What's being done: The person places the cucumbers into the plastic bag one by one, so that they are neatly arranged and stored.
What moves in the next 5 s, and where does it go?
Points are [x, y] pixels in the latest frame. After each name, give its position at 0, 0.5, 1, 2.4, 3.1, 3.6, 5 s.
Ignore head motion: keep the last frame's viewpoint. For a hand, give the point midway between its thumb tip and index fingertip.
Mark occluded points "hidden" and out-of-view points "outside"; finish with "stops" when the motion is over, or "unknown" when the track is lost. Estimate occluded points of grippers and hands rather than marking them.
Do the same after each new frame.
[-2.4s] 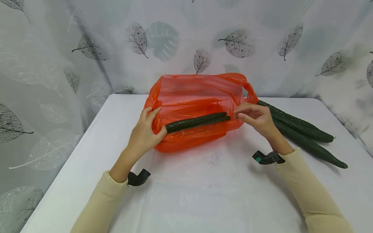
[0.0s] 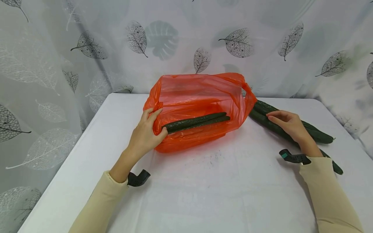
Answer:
curved dark green cucumber: [296, 140] [294, 140] [292, 140] [288, 136] [294, 126] [296, 120] [260, 118]
right hand: [271, 116] [268, 122] [266, 125] [266, 122] [278, 114] [281, 110] [238, 114]

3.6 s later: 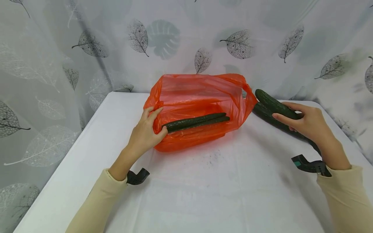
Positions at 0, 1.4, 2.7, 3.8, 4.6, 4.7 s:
curved dark green cucumber: [296, 121] [261, 118] [226, 117] [207, 115] [199, 113] [198, 112]
right hand: [281, 111] [238, 114] [198, 122] [180, 125] [173, 122] [173, 121]

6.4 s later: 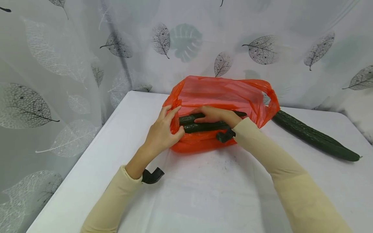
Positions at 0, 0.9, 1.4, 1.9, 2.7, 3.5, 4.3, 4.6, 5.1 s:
right hand: [193, 119] [198, 123] [200, 126] [204, 127] [217, 125] [234, 125] [261, 121] [274, 119] [292, 121]

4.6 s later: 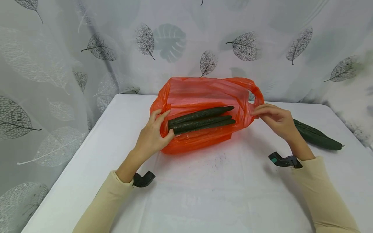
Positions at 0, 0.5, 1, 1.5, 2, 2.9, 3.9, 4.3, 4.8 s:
thick dark green cucumber: [300, 130] [300, 130] [300, 130] [300, 130] [300, 131] [297, 132] [300, 125] [303, 121] [298, 113]
right hand: [259, 115] [275, 116] [282, 116] [288, 119] [281, 125] [283, 123] [285, 114] [287, 108] [283, 102]

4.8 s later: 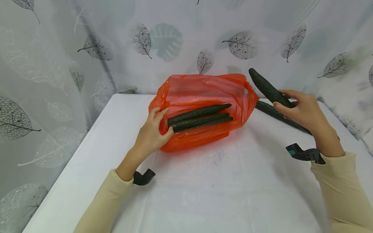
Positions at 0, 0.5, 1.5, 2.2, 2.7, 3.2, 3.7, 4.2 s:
thick dark green cucumber: [293, 109] [275, 105] [227, 97] [204, 95] [196, 103] [196, 110] [198, 117] [199, 127]
left hand: [172, 118] [171, 118] [169, 117] [168, 117] [167, 116] [165, 114] stops
right hand: [279, 99] [265, 97] [225, 91] [201, 92] [192, 100] [191, 107] [194, 118] [193, 129]

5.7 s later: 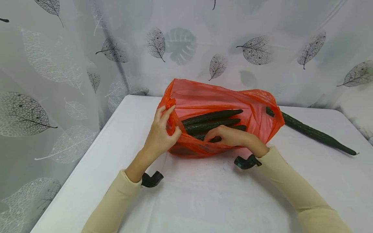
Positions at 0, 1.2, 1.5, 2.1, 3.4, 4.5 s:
left hand: [179, 116] [183, 118] [184, 122] stops
right hand: [208, 146] [241, 127] [258, 123] [282, 120] [296, 115] [296, 121]

